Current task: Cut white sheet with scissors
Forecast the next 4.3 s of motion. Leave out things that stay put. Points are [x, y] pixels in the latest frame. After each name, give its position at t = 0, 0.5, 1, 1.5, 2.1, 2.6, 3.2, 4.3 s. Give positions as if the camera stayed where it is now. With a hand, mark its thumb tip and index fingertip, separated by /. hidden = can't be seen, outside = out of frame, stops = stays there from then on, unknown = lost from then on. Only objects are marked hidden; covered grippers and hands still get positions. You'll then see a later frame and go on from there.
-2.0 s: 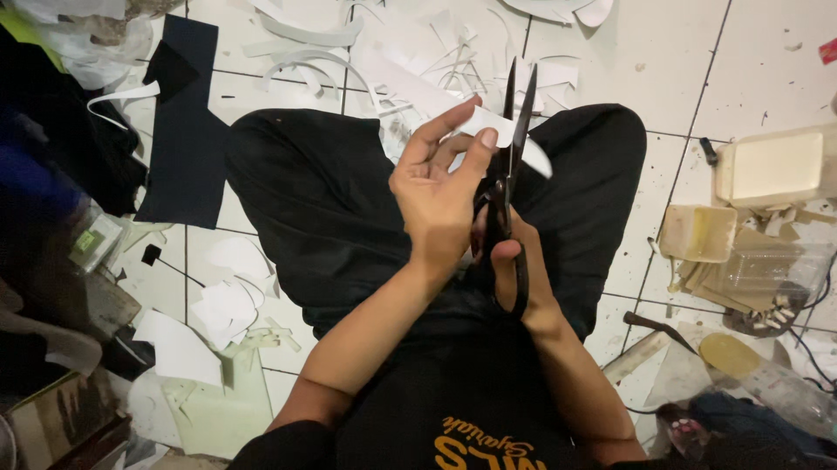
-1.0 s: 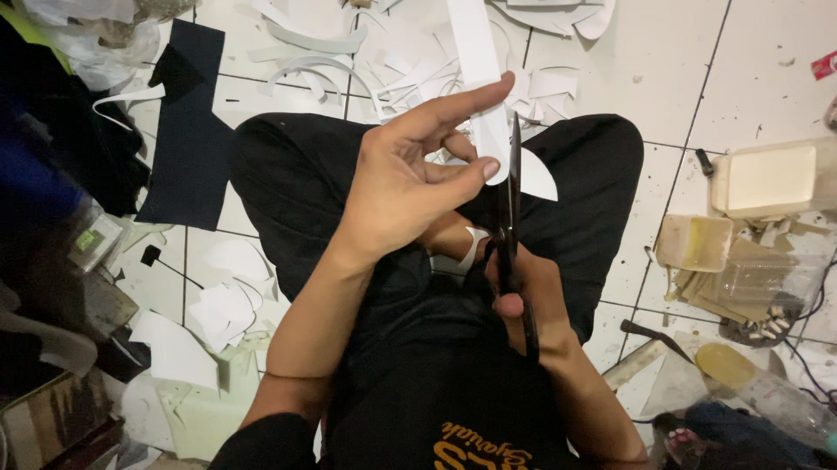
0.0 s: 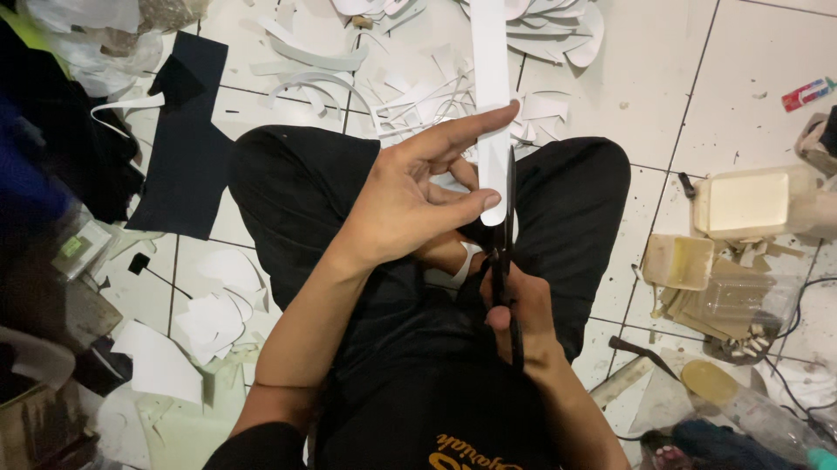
large black scissors: [505, 255] [505, 258] [498, 256] [507, 260] [514, 255] [513, 256] [507, 250] [511, 225]
white strip with rounded ends: [492, 98] [498, 117] [487, 124] [493, 146] [499, 174] [497, 187] [494, 196] [507, 229]
left hand: [495, 200]/[503, 109] [496, 194]/[502, 117] [490, 173]/[487, 92] [499, 194]/[504, 121] [498, 192]/[498, 121] [497, 182]/[494, 105] [497, 188]/[487, 106] [508, 176]/[500, 182]
right hand: [505, 319]/[491, 302] [507, 321]/[484, 294] [498, 315]/[490, 299] [496, 308]/[488, 299] [504, 312]/[484, 284] [497, 307]/[479, 278] [475, 279]/[476, 272] [484, 258]/[484, 274]

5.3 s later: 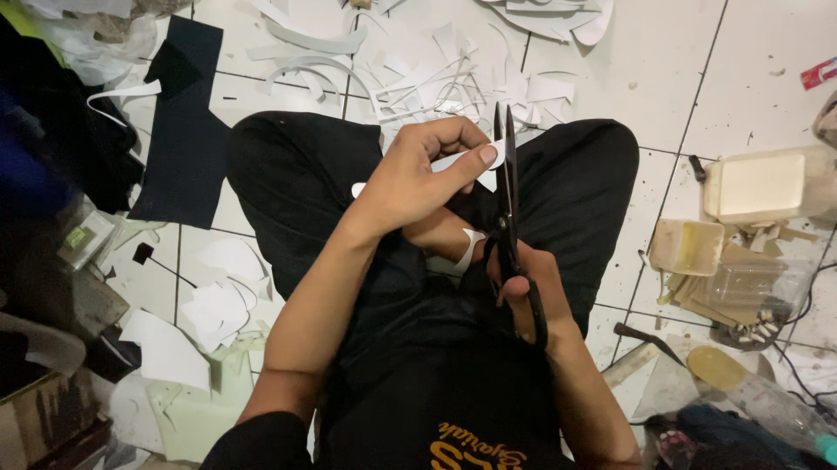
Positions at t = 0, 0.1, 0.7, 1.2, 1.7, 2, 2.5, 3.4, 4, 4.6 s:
large black scissors: [507, 222] [506, 226] [501, 230] [555, 194] [555, 193] [560, 189] [600, 167] [538, 272] [644, 253] [645, 176]
white strip with rounded ends: [438, 166] [433, 167] [418, 163] [389, 169] [315, 57] [295, 57] stops
white sheet with traced outlines: [488, 180] [488, 180] [488, 180] [488, 180] [488, 180] [450, 146] [470, 286] hidden hidden hidden
left hand: [489, 151]/[493, 159] [487, 156]/[491, 162] [483, 181]/[478, 182] [408, 130]/[420, 115] [361, 101]/[352, 54] [461, 133]/[467, 146] [479, 173]/[473, 174] [498, 195]/[483, 210] [439, 94]/[427, 106] [469, 85]/[469, 98]
right hand: [517, 289]/[497, 282] [518, 291]/[494, 285] [520, 282]/[489, 293] [553, 225]/[545, 249] [550, 205]/[538, 240] [546, 208]/[539, 238] [551, 236]/[542, 212] [573, 327]/[512, 336] [621, 279]/[587, 284] [541, 236]/[585, 228]

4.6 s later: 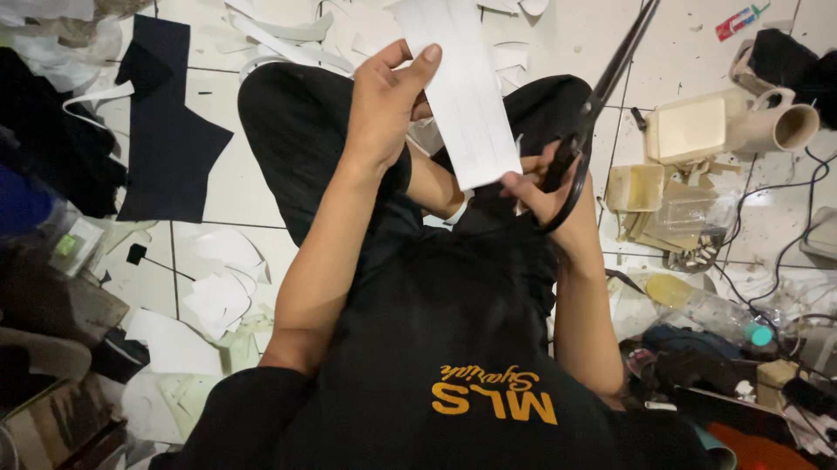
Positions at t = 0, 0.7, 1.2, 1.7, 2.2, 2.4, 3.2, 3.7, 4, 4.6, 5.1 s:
large black scissors: [586, 115] [510, 127] [486, 203] [507, 200] [512, 209] [514, 205] stops
white sheet with traced outlines: [460, 85] [426, 29] [474, 13] [532, 37] [539, 44] [545, 43] [545, 40] [546, 38] [539, 35] [536, 32] [542, 40]
left hand: [436, 48]/[436, 60] [422, 93]/[415, 15] [449, 82]/outside [493, 125]/[513, 15] [499, 134]/[520, 18] [505, 134]/[525, 21] [509, 136]/[529, 22] [511, 149]/[524, 38] [508, 128]/[509, 9] [500, 120]/[505, 29] [502, 142]/[510, 52]
right hand: [508, 177]/[544, 166] [499, 159]/[510, 149] [488, 254]/[467, 226] [514, 269]/[488, 241] [521, 275]/[487, 238] [524, 273]/[493, 246] [521, 269]/[497, 253] [521, 270]/[495, 250] [517, 265]/[496, 252] stops

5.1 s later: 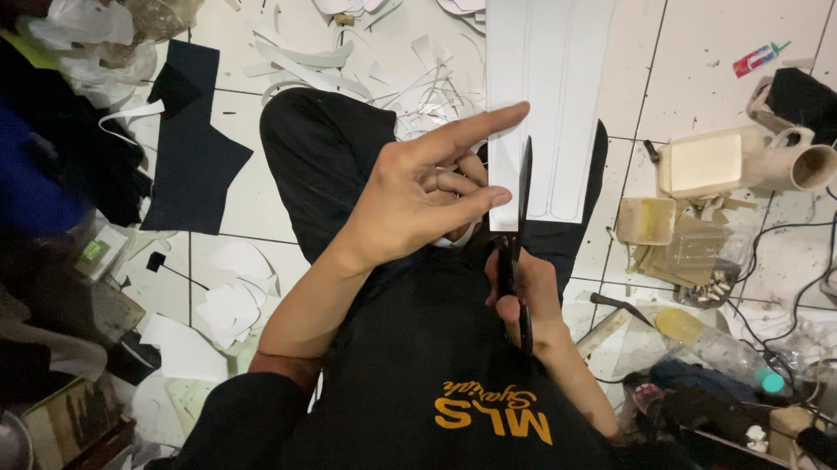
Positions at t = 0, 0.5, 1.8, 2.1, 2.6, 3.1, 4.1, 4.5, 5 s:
large black scissors: [515, 243] [510, 250] [512, 245] [505, 247] [512, 244] [512, 243] [521, 230] [531, 216] [522, 217]
white sheet with traced outlines: [547, 107] [536, 114] [541, 108] [527, 107] [534, 132] [538, 148] [547, 154] [562, 144] [556, 150]
left hand: [506, 194]/[516, 113] [497, 165]/[497, 90] [497, 189]/[501, 117] [491, 167]/[482, 82] [495, 189]/[496, 113] [501, 184]/[498, 102] [512, 204]/[512, 127] [516, 221]/[521, 141] [509, 162]/[502, 160]
right hand: [514, 308]/[496, 285] [507, 304]/[495, 292] [505, 302]/[489, 283] [493, 299]/[495, 289] [506, 299]/[486, 283] [512, 302]/[484, 276] [511, 285]/[485, 256] [521, 281]/[483, 238] [494, 271]/[480, 242]

